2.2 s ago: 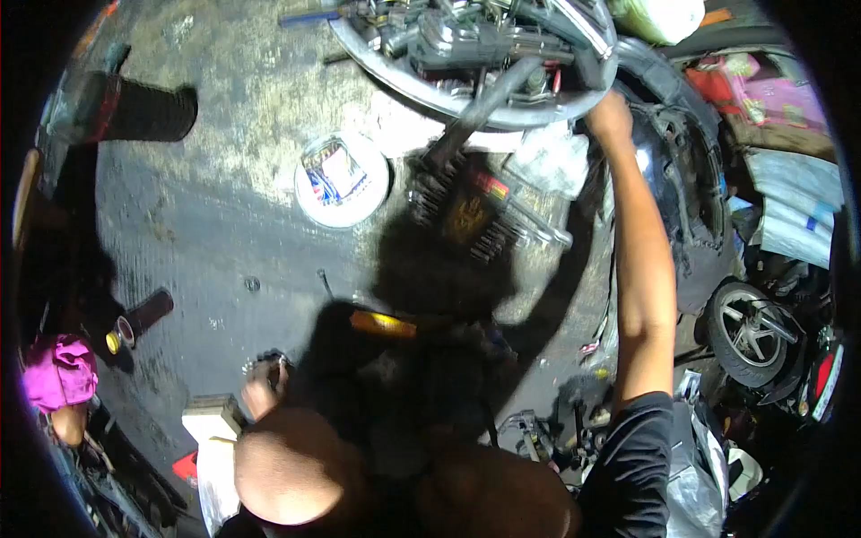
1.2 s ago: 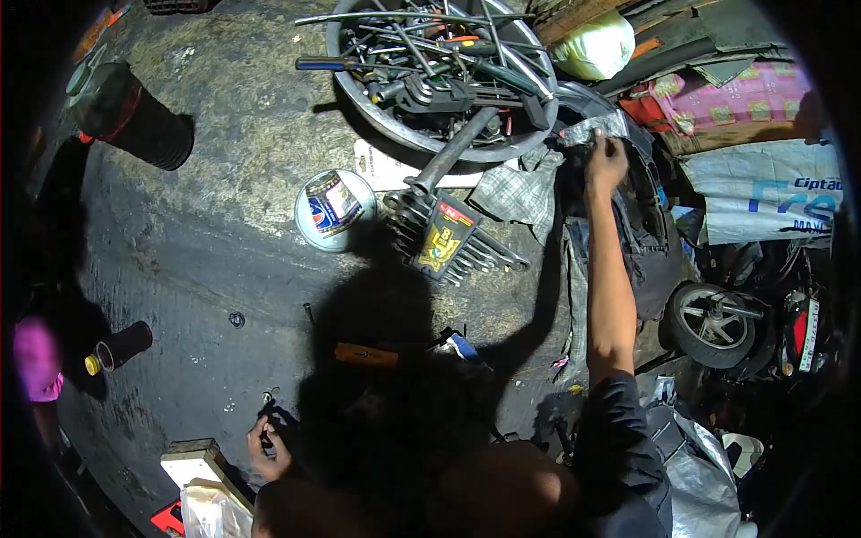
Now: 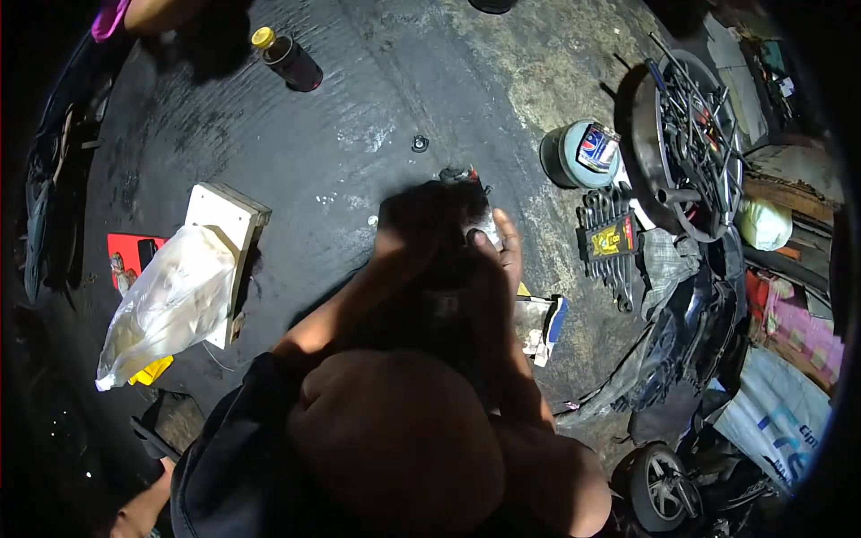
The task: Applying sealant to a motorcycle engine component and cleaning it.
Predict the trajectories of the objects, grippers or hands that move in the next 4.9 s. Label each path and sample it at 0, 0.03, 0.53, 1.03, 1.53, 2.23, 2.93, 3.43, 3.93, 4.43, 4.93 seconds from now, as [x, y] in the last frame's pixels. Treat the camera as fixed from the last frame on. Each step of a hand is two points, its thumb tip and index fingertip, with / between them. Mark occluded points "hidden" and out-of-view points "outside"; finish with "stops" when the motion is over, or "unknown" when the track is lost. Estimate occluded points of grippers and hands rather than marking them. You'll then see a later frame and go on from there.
crumpled sealant tube: [478, 222] [469, 223] [488, 221] [506, 240] [478, 242] [446, 244] [397, 266] [357, 288] [378, 276] [401, 264] [392, 277]
left hand: [454, 203]/[459, 204] [452, 202]/[459, 201] [473, 227]/[477, 216] [478, 249]/[483, 235] [450, 244]/[453, 237] [429, 247]/[431, 239] [396, 257]/[395, 253] [362, 287]/[356, 294] [372, 286]/[366, 288] [386, 266]/[386, 262] [382, 278]/[378, 274]
right hand: [480, 236]/[487, 210] [481, 239]/[499, 211] [484, 228]/[499, 205] [494, 248]/[512, 235] [489, 257]/[503, 232] [472, 255]/[472, 246] [409, 263]/[422, 253] [372, 282]/[395, 277] [394, 285]/[411, 291] [425, 274]/[425, 262] [415, 288]/[417, 279]

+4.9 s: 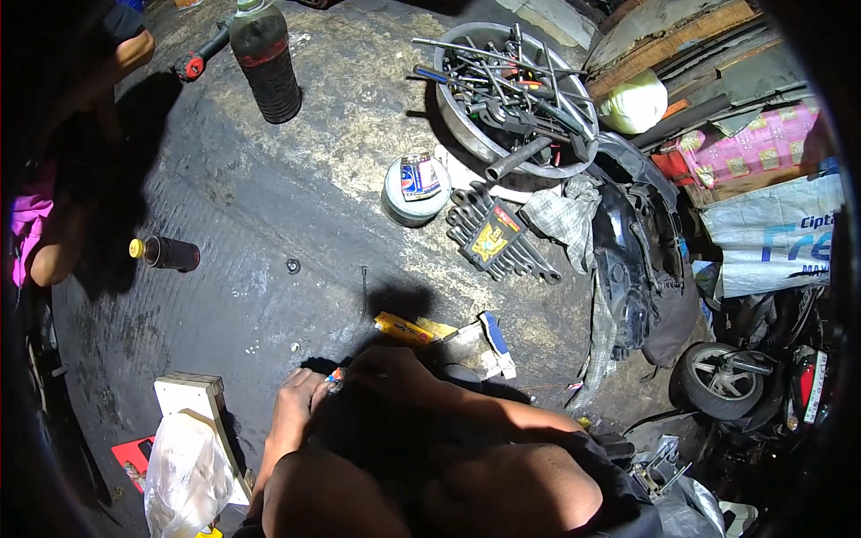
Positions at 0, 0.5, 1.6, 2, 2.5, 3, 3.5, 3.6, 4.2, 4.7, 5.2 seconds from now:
crumpled sealant tube: [335, 379] [340, 378] [349, 366] [348, 352] [347, 359] [317, 367] [341, 357] [346, 352] [344, 363] [341, 360] [318, 342]
left hand: [327, 384]/[324, 383] [333, 386]/[327, 383] [335, 372]/[332, 368] [330, 362]/[333, 357] [330, 365]/[329, 362] [300, 375]/[300, 370] [326, 361]/[324, 349] [333, 357]/[329, 351] [332, 362]/[330, 357] [329, 358]/[327, 355] [306, 343]/[304, 343]
right hand: [357, 378]/[356, 371] [360, 380]/[362, 373] [368, 371]/[372, 355] [366, 346]/[372, 334] [365, 355]/[377, 335] [401, 319]/[400, 299] [352, 373]/[342, 334] [350, 367]/[345, 340] [347, 368]/[349, 353] [348, 365]/[344, 347] [347, 364]/[338, 324]

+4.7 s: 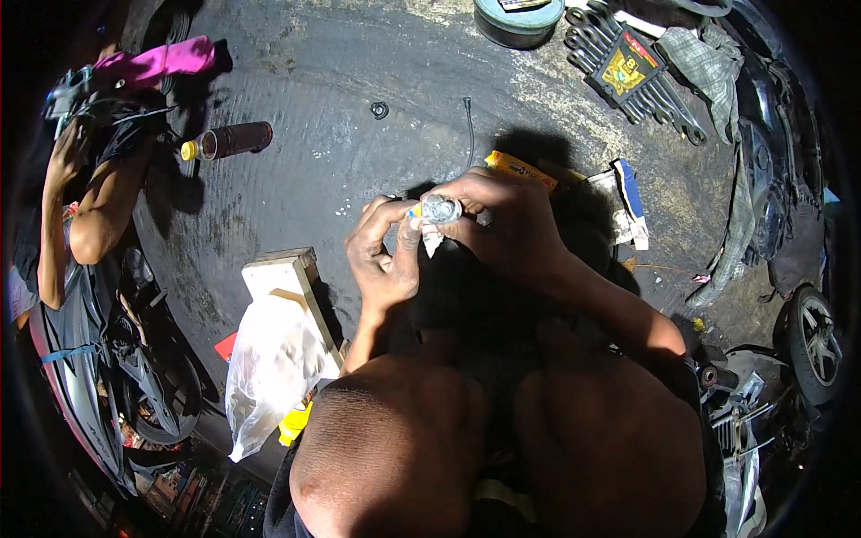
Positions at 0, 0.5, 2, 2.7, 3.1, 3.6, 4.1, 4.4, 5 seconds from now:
crumpled sealant tube: [435, 217] [403, 197] [415, 206] [412, 201] [417, 201] [417, 200] [412, 190] [355, 166] [359, 167]
left hand: [419, 215]/[418, 211] [390, 200]/[389, 199] [422, 210]/[416, 201] [411, 205]/[410, 198] [409, 211]/[412, 203] [411, 211]/[414, 202] [404, 201]/[403, 194] [342, 178]/[341, 172] [385, 205]/[374, 192]
right hand: [442, 223]/[437, 200] [441, 223]/[425, 170] [449, 209]/[438, 185] [440, 212]/[436, 179] [443, 210]/[441, 180] [445, 208]/[443, 178] [442, 231]/[440, 181] [440, 228]/[442, 185] [452, 214]/[452, 177]

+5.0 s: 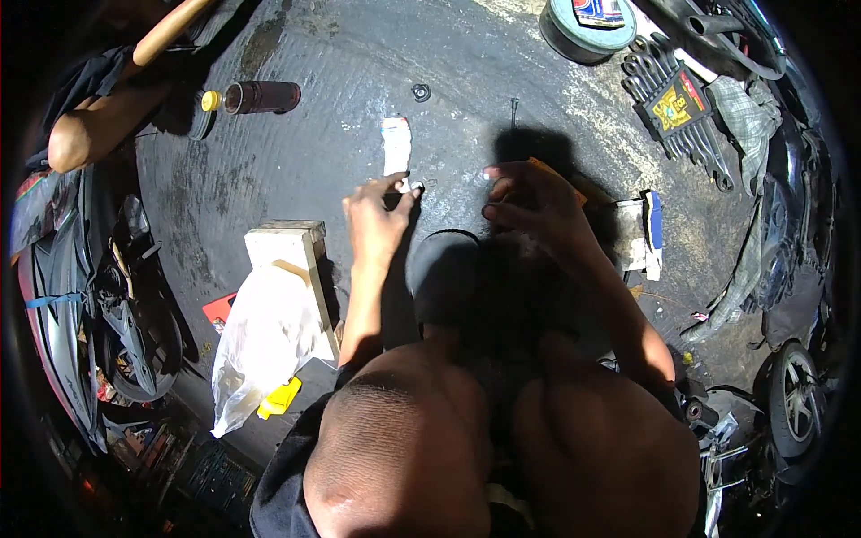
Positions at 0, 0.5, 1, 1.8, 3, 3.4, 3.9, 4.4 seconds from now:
short metal bolt: [406, 186] [419, 185] [447, 184] [454, 187] hidden [451, 189] stops
left hand: [409, 190]/[400, 176] [417, 188]/[414, 178] [443, 190]/[446, 176] [451, 196]/[447, 182] unknown
right hand: [487, 215]/[490, 177] [484, 222]/[487, 172] [475, 232]/[476, 168] [469, 238]/[466, 182] stops

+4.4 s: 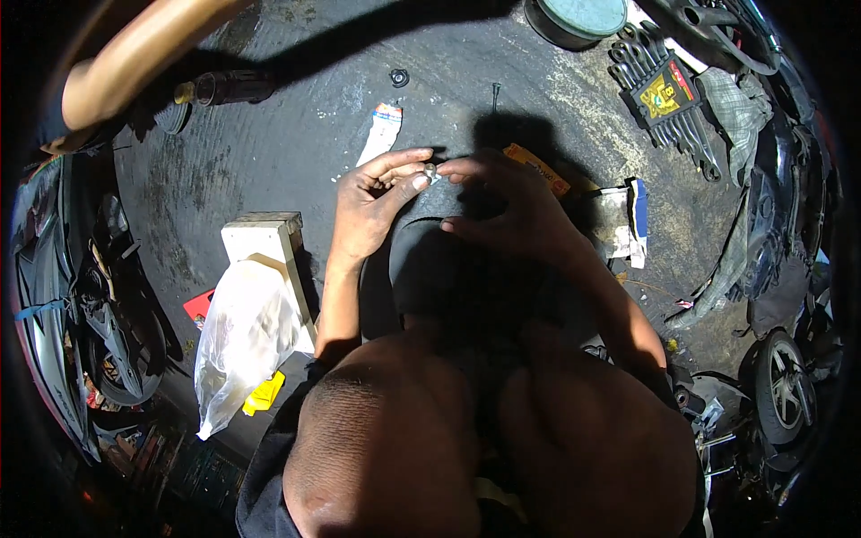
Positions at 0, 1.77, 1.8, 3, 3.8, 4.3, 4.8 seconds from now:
short metal bolt: [430, 172] [432, 168] [432, 167] [416, 152] [415, 148] stops
left hand: [423, 179]/[425, 156] [429, 176]/[415, 160] [430, 177]/[415, 162] [414, 171]/[413, 148] [407, 166]/[410, 144] [408, 163]/[412, 142] [413, 160]/[412, 142]
right hand: [453, 227]/[448, 172] [456, 175]/[460, 123] [457, 176]/[460, 124] [450, 224]/[449, 137] [446, 234]/[433, 143] stops

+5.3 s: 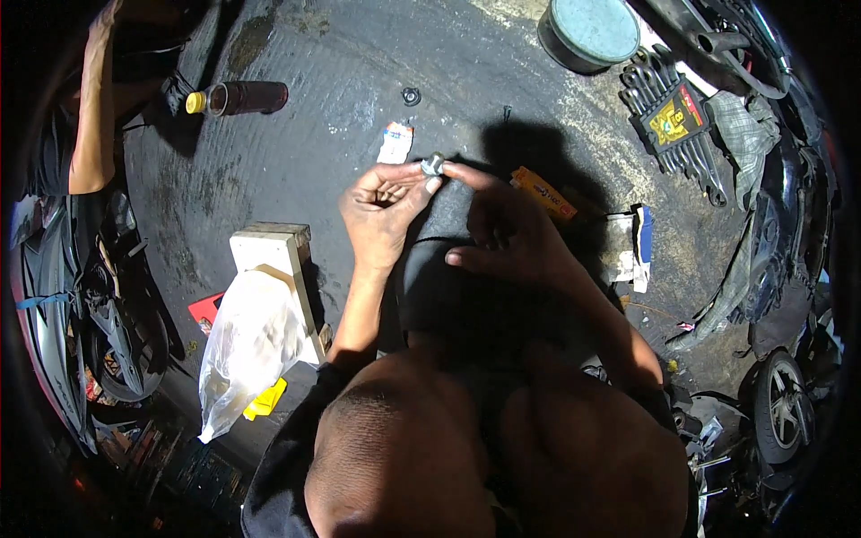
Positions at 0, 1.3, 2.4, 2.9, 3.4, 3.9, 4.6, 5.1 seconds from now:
short metal bolt: [432, 165] [410, 171] hidden [434, 172] [436, 171] [440, 161] stops
left hand: [429, 185]/[419, 169] [407, 183]/[409, 175] [385, 171]/[404, 166] [414, 187]/[443, 174] [422, 183]/[450, 177] [428, 176]/[452, 165] [425, 181]/[449, 171] [425, 181]/[451, 173]
right hand: [455, 262]/[452, 169] [451, 266]/[451, 179] [451, 245]/[468, 219] [523, 265]/[467, 173] [495, 262]/[459, 167] [464, 260]/[464, 163] [459, 260]/[457, 167] [458, 276]/[457, 184]

